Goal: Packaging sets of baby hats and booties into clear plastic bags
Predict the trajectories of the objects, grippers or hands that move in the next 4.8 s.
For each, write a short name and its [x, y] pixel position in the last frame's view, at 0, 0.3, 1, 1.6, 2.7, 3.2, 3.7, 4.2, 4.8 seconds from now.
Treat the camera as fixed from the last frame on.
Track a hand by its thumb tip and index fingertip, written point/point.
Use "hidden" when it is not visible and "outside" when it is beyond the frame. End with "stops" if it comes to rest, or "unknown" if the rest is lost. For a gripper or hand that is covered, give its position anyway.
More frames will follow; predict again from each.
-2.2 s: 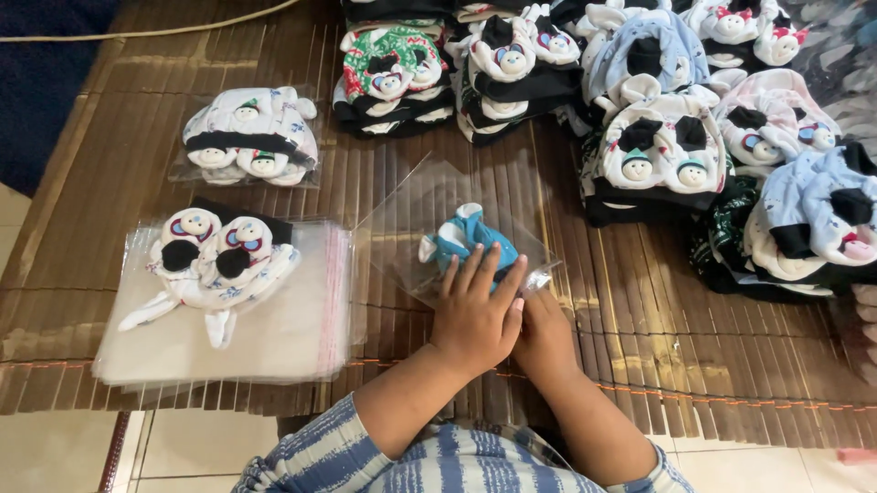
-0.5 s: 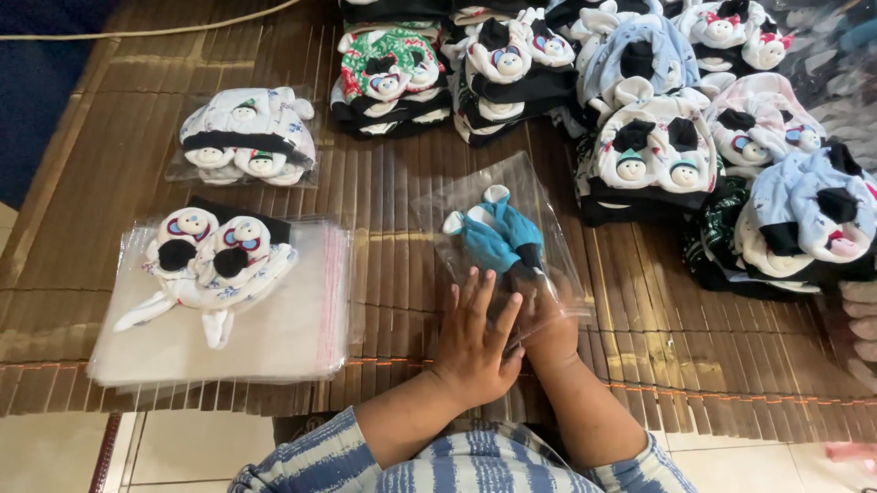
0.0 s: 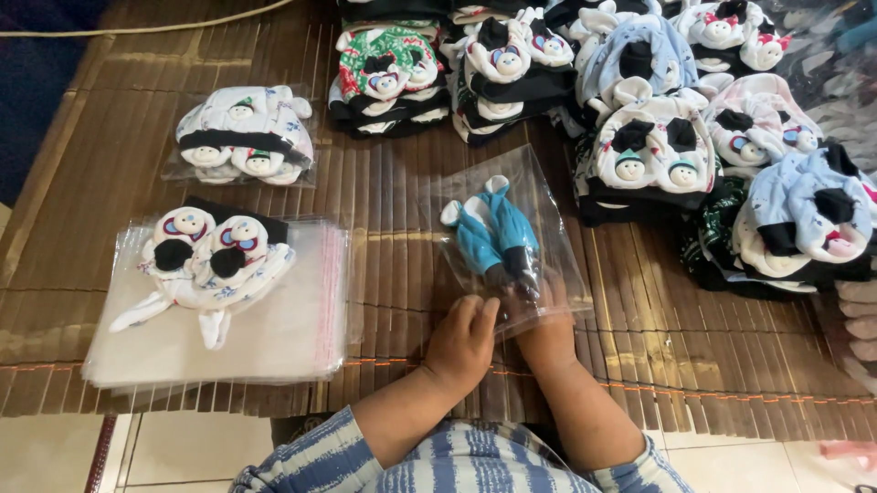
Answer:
turquoise and white baby hat and booties set: [493, 236] [499, 227] [496, 239] [502, 242] [494, 241] [493, 239] [490, 235] [479, 225] [476, 223]
clear plastic bag: [504, 242] [501, 247] [501, 250] [507, 254] [498, 256] [498, 254] [495, 251] [486, 245] [483, 245]
left hand: [494, 319]/[498, 296] [505, 327]/[515, 306] [496, 324]/[506, 302] [510, 322]/[516, 287] [511, 338]/[524, 299] [512, 341]/[525, 302] [494, 338]/[510, 297] [492, 338]/[510, 304] [491, 339]/[507, 305]
right hand: [509, 296]/[526, 271] [517, 308]/[510, 279] [522, 302]/[518, 274] [488, 298]/[486, 252] [485, 304]/[491, 251] [477, 305]/[483, 252] [474, 303]/[484, 251] [456, 275]/[459, 241] [455, 302]/[449, 260]

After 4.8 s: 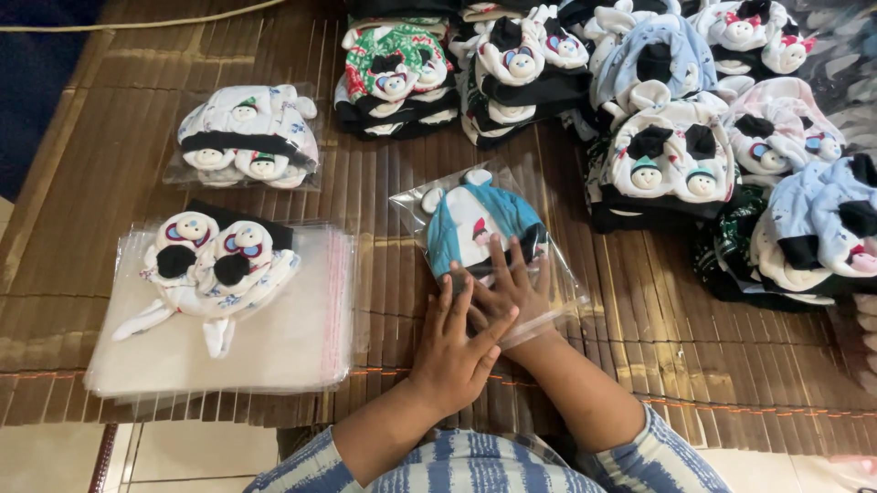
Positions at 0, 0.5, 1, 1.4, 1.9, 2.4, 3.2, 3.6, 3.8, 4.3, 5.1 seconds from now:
clear plastic bag: [489, 249] [476, 268] [480, 266] [477, 266] [480, 262] [469, 266] [469, 266] [470, 263] [470, 258] [480, 263] [477, 263]
left hand: [497, 346]/[514, 311] [422, 367]/[455, 315] [421, 254]/[409, 249] [425, 254]/[410, 251] [464, 225]/[458, 187] [469, 235]/[468, 189] [468, 234]/[465, 190] [443, 208]/[440, 177] [422, 193]/[430, 169] [407, 271]/[396, 275] [410, 275]/[404, 280]
right hand: [460, 306]/[454, 265] [571, 368]/[553, 382] [540, 264]/[541, 271] [540, 276]/[541, 272] [515, 227]/[522, 208] [482, 230]/[486, 192] [477, 226]/[486, 195] [503, 212]/[506, 183] [518, 207]/[515, 179] [553, 276]/[550, 278] [545, 292]/[544, 292]

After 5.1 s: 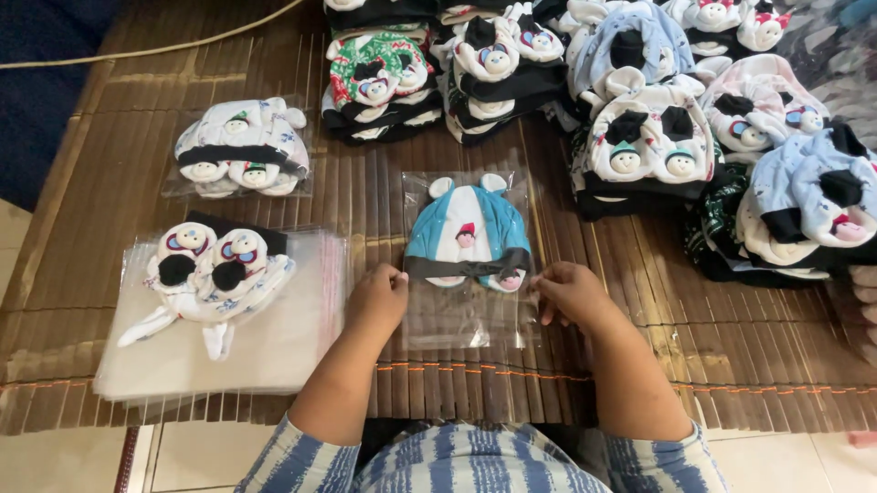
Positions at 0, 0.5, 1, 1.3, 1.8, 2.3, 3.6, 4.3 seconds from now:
clear plastic bag: [467, 260] [468, 257] [469, 258] [467, 259] [466, 259] [468, 257] [478, 227] [478, 228]
left hand: [402, 276]/[398, 282] [410, 279]/[403, 282] [407, 283]/[403, 279] [401, 287]/[400, 281] [403, 289]/[404, 286] [401, 277]/[405, 274] [411, 268]/[411, 261] [414, 291]/[421, 281]
right hand: [537, 285]/[538, 286] [529, 280]/[534, 282] [529, 286]/[530, 283] [533, 289]/[534, 286] [532, 290]/[533, 285] [537, 284]/[536, 279] [549, 268]/[551, 257] [545, 276]/[546, 271]

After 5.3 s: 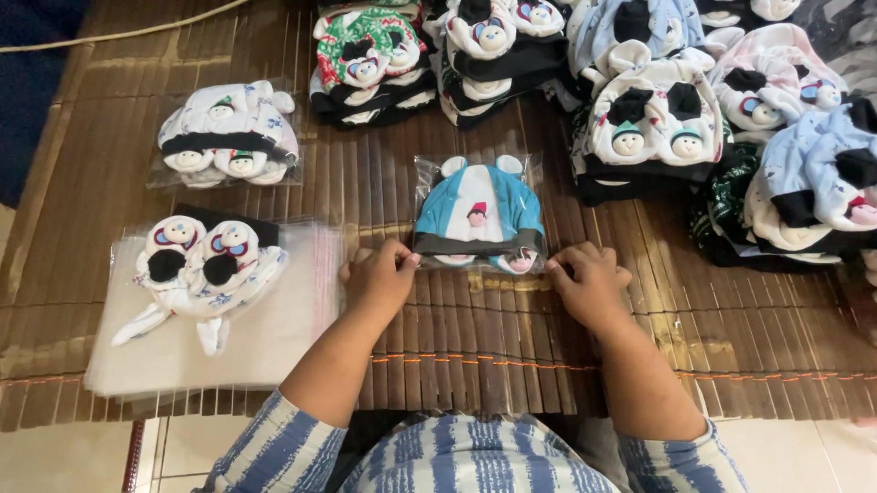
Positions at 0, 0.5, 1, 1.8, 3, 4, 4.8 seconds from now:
left hand: [414, 261]/[405, 261] [415, 269]/[403, 251] [481, 200]/[469, 157] [477, 206]/[464, 164] [454, 179]/[439, 153] [491, 214]/[474, 173] [486, 215]/[468, 173]
right hand: [550, 265]/[554, 268] [555, 285]/[561, 281] [492, 195]/[502, 160] [484, 198]/[483, 168] [496, 195]/[509, 159] [490, 211]/[492, 175] [492, 208]/[494, 176]

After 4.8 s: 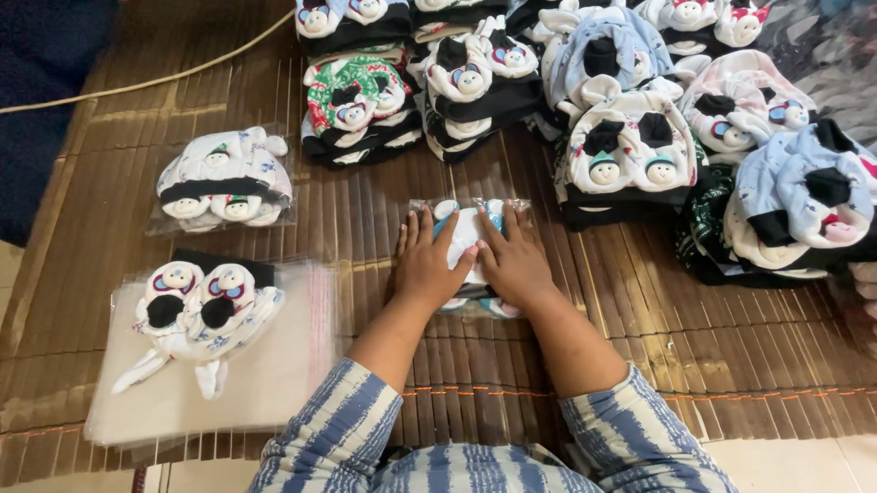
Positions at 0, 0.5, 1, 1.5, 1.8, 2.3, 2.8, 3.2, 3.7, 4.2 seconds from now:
turquoise and white baby hat and booties set: [470, 257] [470, 257] [468, 263] [472, 266] [467, 275] [458, 276] [216, 147] [217, 172] [220, 178] [221, 178]
clear plastic bag: [470, 259] [470, 259] [470, 261] [475, 266] [469, 275] [458, 277] [216, 147] [219, 173] stops
left hand: [475, 251]/[456, 211] [470, 248]/[442, 211] [388, 278]/[379, 273] [419, 265]/[433, 276] [432, 279]/[423, 274] [422, 278]/[420, 272] [148, 153]/[149, 149] [152, 160]/[120, 147] [279, 155]/[237, 127] [279, 156]/[244, 131]
right hand: [480, 243]/[481, 211] [478, 246]/[487, 211] [465, 327]/[455, 271] [466, 329]/[456, 278] [463, 355]/[449, 298] [506, 282]/[497, 243] [506, 283]/[503, 248] [499, 287]/[507, 246] stops

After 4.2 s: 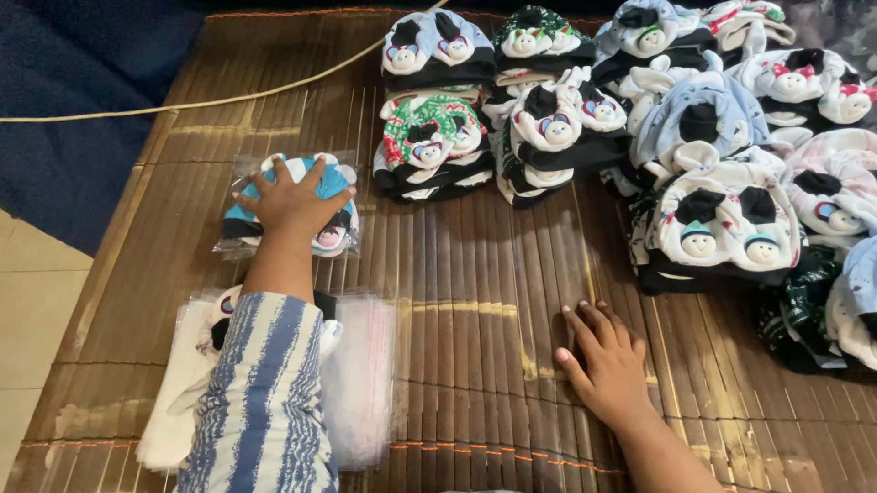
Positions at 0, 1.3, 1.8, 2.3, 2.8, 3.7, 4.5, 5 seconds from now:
green and red patterned baby hat: [430, 133] [430, 133] [433, 123] [435, 113] [482, 199] [519, 313] [508, 327] [518, 325]
green patterned baby bootie: [425, 145] [425, 145] [423, 135] [431, 128] [456, 226] [509, 344] [437, 322] [426, 332]
green and red patterned baby bootie: [463, 133] [463, 133] [455, 132] [467, 116] [502, 203] [551, 336] [539, 337] [635, 294]
left hand: [352, 190]/[320, 161] [419, 134]/[384, 141] [440, 116]/[428, 123] [437, 133]/[404, 102] [453, 227]/[432, 191] [509, 330]/[512, 319] [434, 355]/[448, 313] [486, 379]/[498, 325]
right hand: [559, 354]/[570, 309] [560, 351]/[569, 311] [556, 351]/[569, 309] [555, 352]/[569, 310] [558, 347]/[571, 311] [567, 372]/[555, 323] [546, 377]/[533, 338] [641, 329]/[652, 292]

